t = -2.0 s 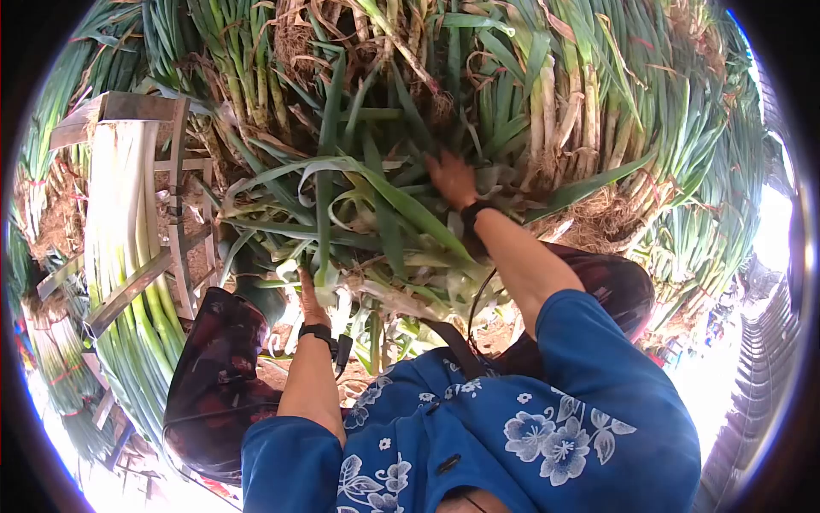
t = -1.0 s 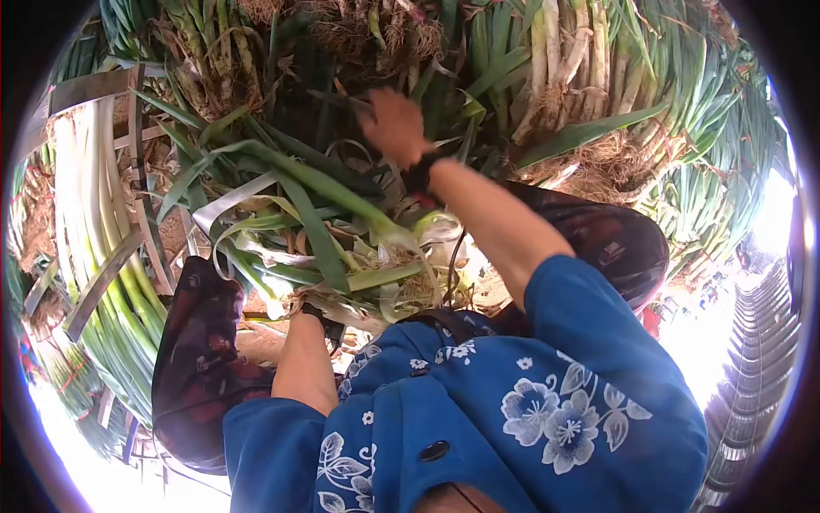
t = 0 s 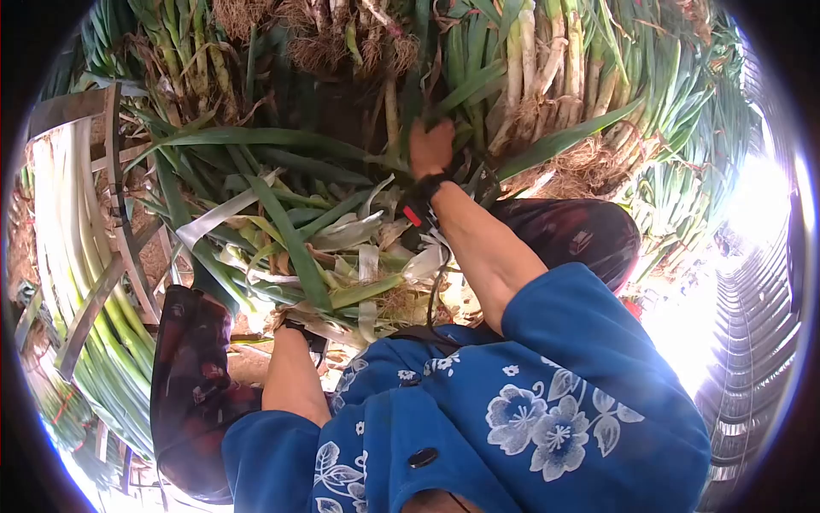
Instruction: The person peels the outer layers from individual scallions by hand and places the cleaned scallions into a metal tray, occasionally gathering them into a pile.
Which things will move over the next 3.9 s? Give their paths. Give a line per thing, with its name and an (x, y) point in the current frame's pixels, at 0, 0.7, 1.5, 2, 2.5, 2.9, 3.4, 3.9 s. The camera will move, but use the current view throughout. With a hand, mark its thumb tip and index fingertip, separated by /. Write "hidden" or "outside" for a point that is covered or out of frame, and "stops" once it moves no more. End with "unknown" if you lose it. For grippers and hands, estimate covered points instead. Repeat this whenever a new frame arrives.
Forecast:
bunch of scallion leaves and peelings: (307, 233) (299, 229) (291, 242) (292, 248) (306, 237) (262, 232) (239, 238) (61, 266)
left hand: (301, 253)/(299, 248) (298, 257)/(297, 250) (297, 266)/(295, 258) (294, 263)/(292, 254) (217, 244)/(218, 233) (249, 273)/(249, 257) (280, 275)/(278, 257) (223, 291)/(215, 267)
right hand: (416, 120)/(439, 122) (432, 107)/(451, 112) (330, 154)/(323, 138) (333, 224)/(332, 220) (368, 226)/(355, 221) (399, 210)/(368, 220) (411, 218)/(386, 198) (329, 184)/(303, 211)

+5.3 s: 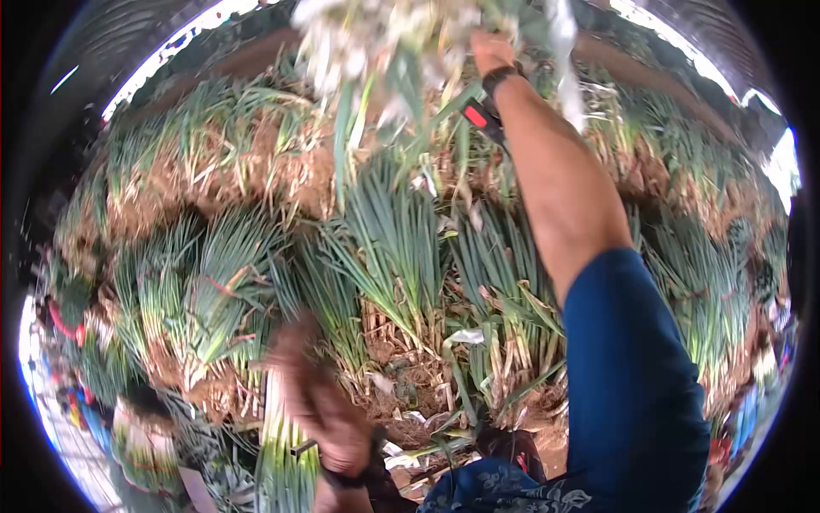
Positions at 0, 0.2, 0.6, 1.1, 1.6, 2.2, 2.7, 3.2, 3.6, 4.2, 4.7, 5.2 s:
scallion with slender white stalk: hidden hidden hidden (451, 395) (446, 392) (469, 459) (424, 460) (396, 442) (380, 450) (397, 442) (380, 457) (372, 466)
left hand: (325, 373)/(301, 350) (439, 441)/(436, 429) (402, 506)/(404, 505) (384, 448)/(386, 444) (388, 436)/(390, 430) (439, 461)/(442, 455) (415, 459)/(415, 454) (403, 443)/(407, 439) (382, 475)/(356, 457) (307, 455)/(311, 453) (362, 458)/(361, 451) (365, 464)/(360, 456)
right hand: (470, 50)/(471, 49) (439, 225)/(440, 222) (450, 436)/(450, 438) (445, 391)/(453, 387) (443, 384)/(440, 386) (480, 476)/(472, 473) (446, 478)/(441, 473) (426, 462)/(420, 464) (420, 471)/(421, 471) (433, 461)/(430, 468) (413, 472)/(411, 469) (377, 468)/(373, 456)

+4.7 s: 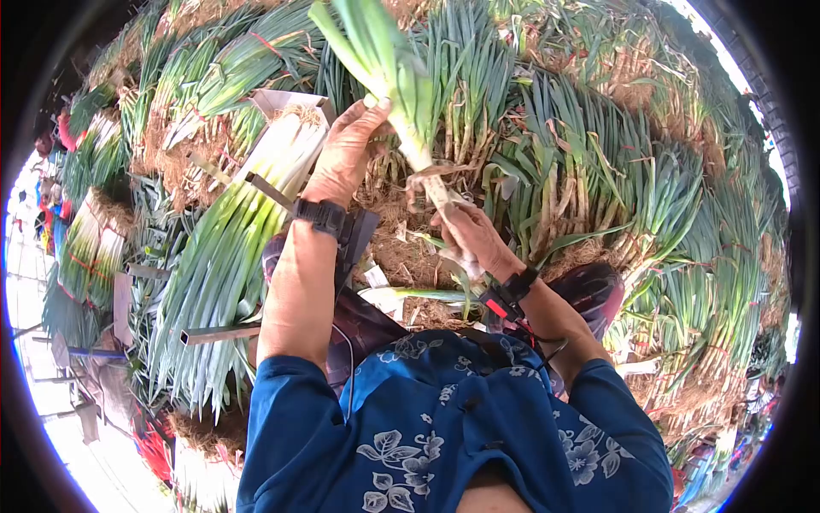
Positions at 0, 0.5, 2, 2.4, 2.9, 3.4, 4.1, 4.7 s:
scallion with slender white stalk: (410, 135) (385, 155) (333, 141) (412, 159) (411, 177) (355, 181) (392, 163) (420, 171)
left hand: (384, 107)/(386, 104) (383, 121)/(378, 115) (304, 99)/(317, 97) (400, 128)/(410, 124) (407, 144)/(412, 141) (348, 148)/(352, 155) (381, 139)/(387, 134) (408, 168)/(421, 169)
right hand: (448, 207)/(435, 225) (396, 152)/(392, 148) (430, 184)/(426, 182) (422, 148)/(415, 139) (418, 188)/(420, 175) (498, 213)/(487, 204) (416, 245)/(412, 255) (436, 231)/(425, 244)

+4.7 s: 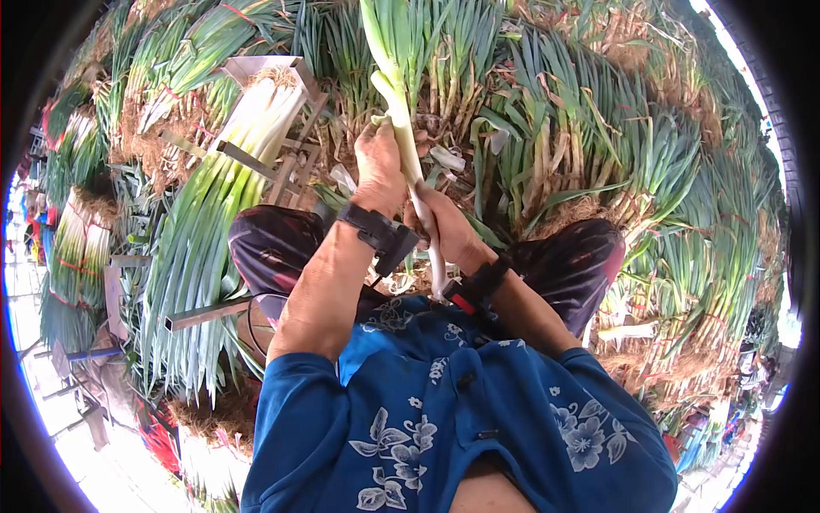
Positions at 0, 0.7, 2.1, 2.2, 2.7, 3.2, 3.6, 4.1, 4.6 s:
scallion with slender white stalk: (401, 122) (360, 121) (189, 176) (196, 164) (187, 152) (204, 163) hidden hidden hidden
white scallion skin: hidden (393, 198) (411, 236) (417, 232) (416, 227) (396, 229) (402, 240) (401, 239) hidden
left hand: (387, 119)/(403, 120) (341, 76)/(366, 84) (170, 182)/(172, 185) (181, 172)/(183, 175) (189, 145)/(187, 151) (209, 170)/(207, 172) (210, 174)/(210, 175) (185, 118)/(191, 115) (364, 63)/(353, 58)
right hand: (421, 186)/(409, 201) (397, 170)/(380, 189) (421, 239)/(424, 252) (427, 240)/(430, 252) (427, 238)/(432, 250) (404, 241)/(409, 251) (405, 250)/(412, 261) (408, 255)/(407, 241) (472, 197)/(471, 198)

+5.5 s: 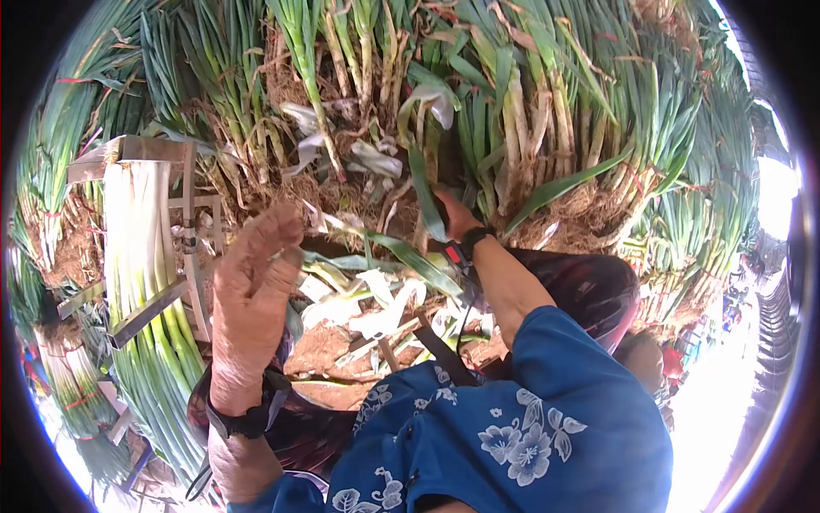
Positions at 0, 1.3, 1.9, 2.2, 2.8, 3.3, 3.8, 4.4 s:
thick scallion with broad leaves: (430, 147) (398, 451) (260, 476) (245, 448) (269, 473) (407, 213) (304, 405) (189, 349)
left hand: (296, 246)/(290, 212) (413, 334)/(401, 294) (169, 371)/(208, 318) (191, 353)/(215, 312) (264, 440)/(254, 402) unknown
right hand: (423, 227)/(423, 195) (364, 433)/(382, 389) (305, 429)/(303, 415) (303, 413)/(303, 390) (327, 369)/(305, 387) (406, 198)/(394, 228) (382, 360)/(352, 348) (317, 286)/(300, 301)

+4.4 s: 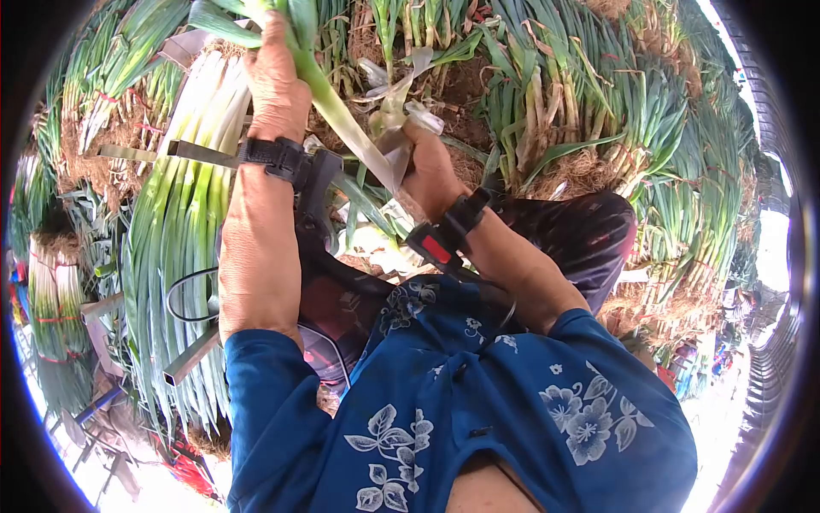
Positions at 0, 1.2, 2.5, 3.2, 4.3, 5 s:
thick scallion with broad leaves: (320, 92) (365, 83) (369, 63) (416, 80) (485, 55) (583, 66)
left hand: (273, 15)/(279, 21) (364, 34)/(359, 27) (349, 32)/(356, 21) (404, 74)/(413, 69) (458, 44)/(461, 60) (416, 95)/(416, 112)
right hand: (408, 119)/(392, 128) (376, 65)/(367, 68) (421, 141)/(414, 163) (404, 34)/(390, 36) (508, 16)/(496, 8) (630, 32)/(615, 27)

